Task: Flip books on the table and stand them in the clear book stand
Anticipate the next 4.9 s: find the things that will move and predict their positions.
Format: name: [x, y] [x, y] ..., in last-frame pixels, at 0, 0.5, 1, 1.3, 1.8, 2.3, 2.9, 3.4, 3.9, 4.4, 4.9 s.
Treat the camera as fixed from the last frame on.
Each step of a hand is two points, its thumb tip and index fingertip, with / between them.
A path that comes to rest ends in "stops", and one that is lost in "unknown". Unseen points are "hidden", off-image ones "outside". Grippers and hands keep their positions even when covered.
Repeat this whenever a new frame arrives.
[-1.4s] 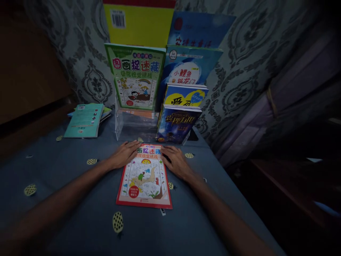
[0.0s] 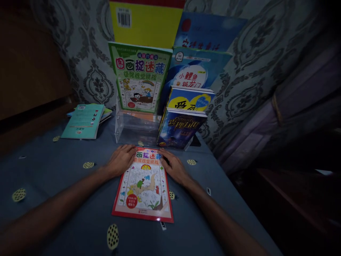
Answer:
left hand: [134, 154]/[138, 150] [134, 154]/[139, 152] [152, 161]/[155, 157] [164, 182]/[167, 172] [168, 233]/[176, 197] [165, 227]/[175, 197] [162, 218]/[171, 193] [162, 218]/[173, 211] [134, 157]/[141, 153] [130, 153]/[137, 148] [130, 153]/[137, 148]
right hand: [161, 159]/[156, 151] [164, 157]/[157, 152] [165, 156]/[160, 149] [164, 156]/[161, 150] [159, 162]/[156, 154] [159, 166]/[153, 157] [157, 164]/[152, 155] [160, 177]/[154, 165] [160, 177]/[154, 165] [124, 187]/[117, 177] [129, 213]/[118, 201]

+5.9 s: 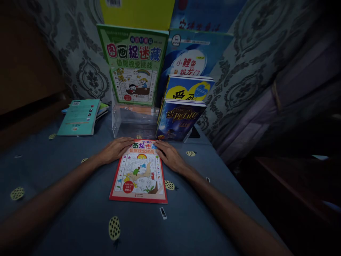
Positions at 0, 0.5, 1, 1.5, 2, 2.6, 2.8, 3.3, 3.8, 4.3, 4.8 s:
red picture book: [140, 169] [140, 169] [140, 169] [141, 169] [134, 171] [134, 169] [134, 168] [133, 168] [131, 172] [136, 177] [136, 173]
left hand: [130, 147]/[136, 143] [145, 148]/[153, 145] [151, 150]/[159, 147] [163, 184]/[166, 170] [150, 198]/[150, 195] [161, 178]/[156, 177] [159, 177]/[155, 176] [161, 178]/[156, 176] [159, 176]/[157, 172] [151, 164]/[154, 157] [158, 202]/[154, 190]
right hand: [156, 150]/[151, 144] [158, 151]/[154, 146] [161, 149]/[155, 146] [159, 149]/[154, 143] [167, 158]/[160, 160] [174, 159]/[169, 164] [177, 156]/[170, 161] [176, 159]/[171, 168] [169, 166]/[162, 166] [158, 154]/[151, 151] [155, 153]/[151, 146]

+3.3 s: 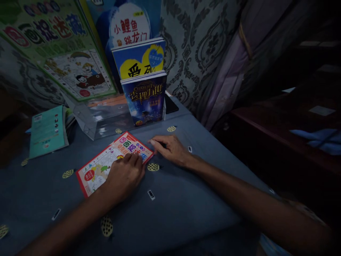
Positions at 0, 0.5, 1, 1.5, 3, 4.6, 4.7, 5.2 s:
red picture book: [115, 164] [114, 170] [123, 171] [122, 167] [122, 167] [122, 167] [122, 167] [118, 167]
left hand: [144, 164]/[140, 164] [141, 163]/[141, 160] [132, 154]/[135, 146] [143, 188]/[140, 178] [141, 213]/[146, 180] [112, 155]/[106, 145] [109, 155]/[105, 145] unknown
right hand: [151, 142]/[150, 151] [147, 150]/[142, 152] [137, 142]/[131, 141] [135, 142]/[131, 136] [151, 205]/[138, 161] [121, 175]/[131, 153] [120, 179]/[130, 156] [121, 179]/[129, 156]

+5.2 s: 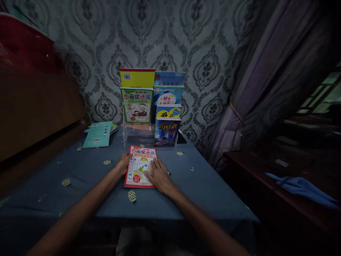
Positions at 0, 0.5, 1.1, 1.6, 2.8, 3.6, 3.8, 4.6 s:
red picture book: [141, 166] [142, 161] [145, 165] [149, 168] [146, 159] stops
right hand: [144, 172]/[150, 161] [152, 161]/[154, 155] [159, 163]/[155, 164] [130, 160]/[125, 156] [155, 160]/[154, 153] [159, 153]/[159, 145] [158, 155]/[157, 147] [149, 157]/[146, 151]

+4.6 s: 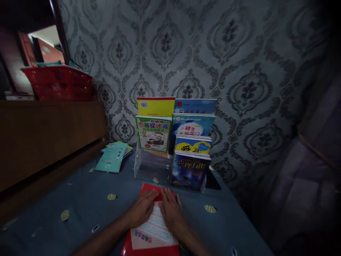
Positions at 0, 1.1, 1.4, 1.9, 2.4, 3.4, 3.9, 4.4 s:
red picture book: [155, 220] [155, 220] [155, 220] [155, 220] [155, 220] [149, 221] [153, 196] [154, 178]
left hand: [153, 205]/[160, 193] [149, 202]/[154, 192] [147, 194]/[149, 185] [149, 204]/[151, 192] [151, 231]/[154, 208] unknown
right hand: [160, 203]/[158, 191] [160, 225]/[161, 207] [160, 224]/[162, 206] [160, 224]/[162, 206] [161, 225]/[163, 207] [162, 209]/[158, 197] [170, 209]/[166, 205] [170, 188]/[166, 181]

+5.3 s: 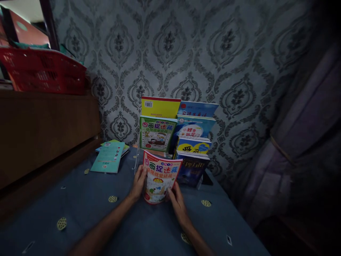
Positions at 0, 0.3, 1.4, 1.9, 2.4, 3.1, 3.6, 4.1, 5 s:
red picture book: [160, 177] [159, 175] [160, 122] [156, 128] [156, 133] stops
left hand: [146, 167]/[149, 166] [146, 174]/[145, 165] [145, 126]/[146, 121] [142, 132]/[144, 126] [143, 135]/[143, 131] [143, 127]/[143, 130] [143, 126]/[143, 124] stops
right hand: [168, 187]/[169, 177] [168, 187]/[169, 177] [169, 131]/[169, 128] [170, 131]/[169, 122] [168, 138]/[172, 126] [163, 142]/[165, 133] [166, 140]/[166, 132] [167, 138]/[169, 129] [167, 139]/[169, 129]

